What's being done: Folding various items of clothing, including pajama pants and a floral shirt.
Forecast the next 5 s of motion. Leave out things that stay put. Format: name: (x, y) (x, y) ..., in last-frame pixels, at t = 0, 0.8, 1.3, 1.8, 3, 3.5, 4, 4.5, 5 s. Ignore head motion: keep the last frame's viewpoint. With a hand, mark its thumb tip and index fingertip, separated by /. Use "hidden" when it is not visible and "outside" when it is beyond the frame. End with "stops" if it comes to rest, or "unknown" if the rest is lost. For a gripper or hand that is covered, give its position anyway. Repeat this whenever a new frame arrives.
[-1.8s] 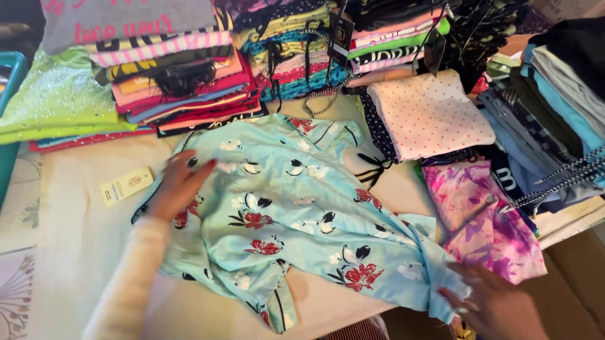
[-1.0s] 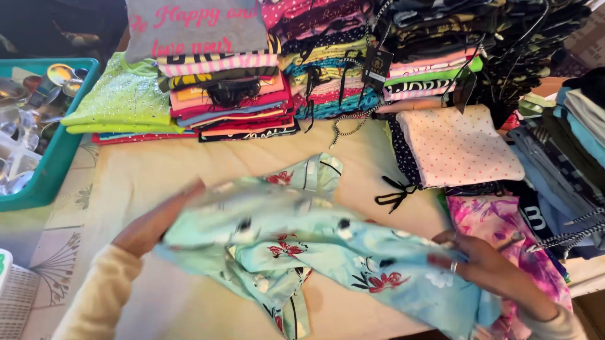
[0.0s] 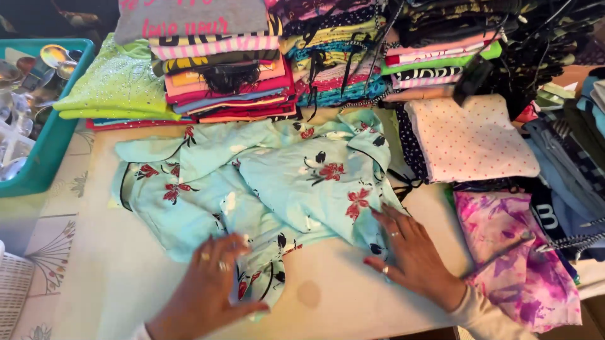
light blue floral shirt: (260, 194) (271, 224) (262, 216) (281, 227) (258, 192) (274, 205) (273, 216) (277, 207) (277, 227)
left hand: (261, 295)/(242, 239) (207, 311)/(209, 301) (218, 319)/(233, 304) (250, 238)/(226, 191) unknown
right hand: (367, 258)/(375, 212) (405, 283)/(403, 255) (387, 276)/(384, 246) (379, 332)/(362, 300) (384, 101)/(375, 93) (409, 186)/(407, 169) (422, 296)/(413, 257) (458, 231)/(454, 214) (471, 285)/(462, 288)

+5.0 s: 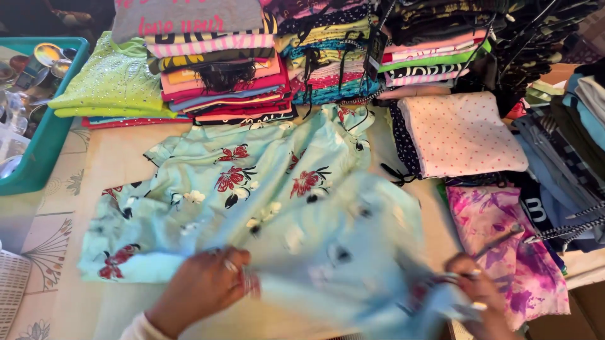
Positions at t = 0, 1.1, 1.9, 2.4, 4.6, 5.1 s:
light blue floral shirt: (274, 222) (289, 130) (278, 237) (283, 221) (283, 222) (276, 231)
left hand: (247, 285)/(245, 261) (60, 196)/(69, 178) outside/(141, 329) (131, 267)/(152, 256) (97, 257)/(85, 245) (204, 162)/(186, 141)
right hand: (466, 278)/(457, 281) (584, 132)/(579, 124) (427, 339)/(412, 331) (458, 259)/(442, 245) (454, 242)/(448, 224) (374, 165)/(377, 146)

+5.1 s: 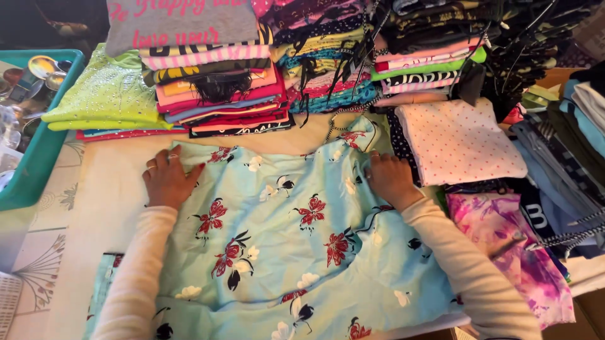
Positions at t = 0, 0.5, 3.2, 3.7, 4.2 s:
light blue floral shirt: (274, 241) (257, 220) (255, 215) (261, 229) (259, 235)
left hand: (199, 171)/(181, 149) (97, 128)/(85, 124) unknown
right hand: (373, 172)/(376, 154) (384, 132)/(384, 115) (437, 262)/(447, 244) (461, 265)/(458, 258) (455, 258)/(467, 245)

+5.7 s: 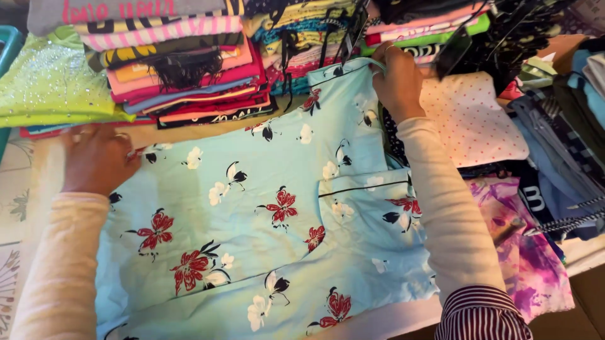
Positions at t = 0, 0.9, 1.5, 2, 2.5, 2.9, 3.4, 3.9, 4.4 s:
light blue floral shirt: (260, 231) (253, 275) (242, 241) (242, 244) (247, 248) (249, 251) (250, 252) (248, 239) (248, 238)
left hand: (134, 158)/(123, 152) (122, 234)/(116, 214) (92, 195)/(88, 188) (166, 259)/(148, 212) (128, 262)/(132, 252) (108, 302)/(119, 288) (103, 321)/(83, 306) (91, 260)/(79, 254) outside/(124, 322)
right hand: (374, 72)/(375, 61) (381, 194)/(368, 176) (374, 140)/(370, 126) (347, 204)/(340, 169) (352, 207)/(345, 175) (354, 206)/(347, 176) stops

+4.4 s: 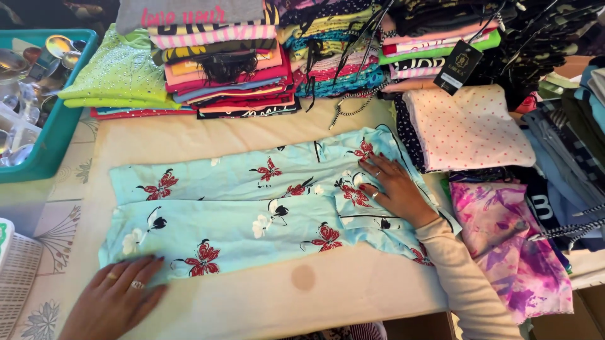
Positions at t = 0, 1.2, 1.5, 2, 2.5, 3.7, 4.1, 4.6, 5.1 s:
left hand: (161, 293)/(155, 265) (216, 215)/(209, 179) (297, 226)/(298, 186) (385, 216)/(386, 195) (310, 148)/(322, 144) (328, 192)/(321, 178) (325, 190)/(320, 178) (353, 215)/(363, 186) (328, 172)/(322, 176)
right hand: (364, 190)/(362, 162) (435, 205)/(433, 184) (436, 168)/(428, 153) (388, 168)/(391, 161) (387, 171)/(391, 159) (377, 179)/(392, 160) (384, 183)/(389, 179) (416, 187)/(417, 177) (387, 206)/(382, 190)

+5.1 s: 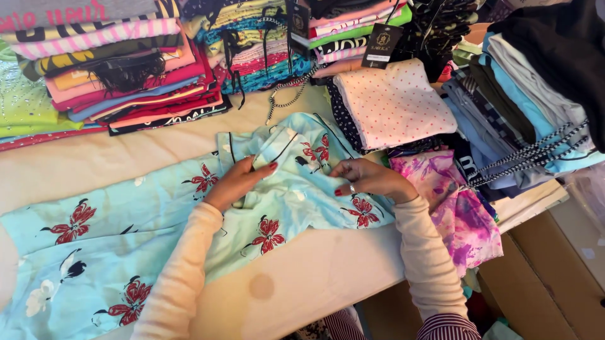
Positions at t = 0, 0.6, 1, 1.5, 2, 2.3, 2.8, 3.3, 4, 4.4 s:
light blue floral shirt: (199, 227) (207, 225) (205, 232) (203, 230) (209, 231) (210, 235) (208, 230) (212, 228) (204, 232) (209, 232)
left hand: (274, 169)/(268, 174) (246, 209)/(228, 179) (169, 302)/(187, 274) (100, 303)/(68, 261) (101, 257)/(86, 225) (96, 258)/(80, 231) (94, 253)/(76, 226) (92, 255)/(78, 227) (96, 251)/(80, 222) (222, 235)/(202, 193)
right hand: (338, 193)/(330, 178) (382, 208)/(369, 178) (405, 203)/(395, 193) (388, 200)/(390, 185) (314, 168)/(300, 154) (329, 154)/(325, 144) (320, 223)/(311, 184) (241, 148)/(231, 127) (350, 207)/(339, 197) (362, 192)/(346, 178)

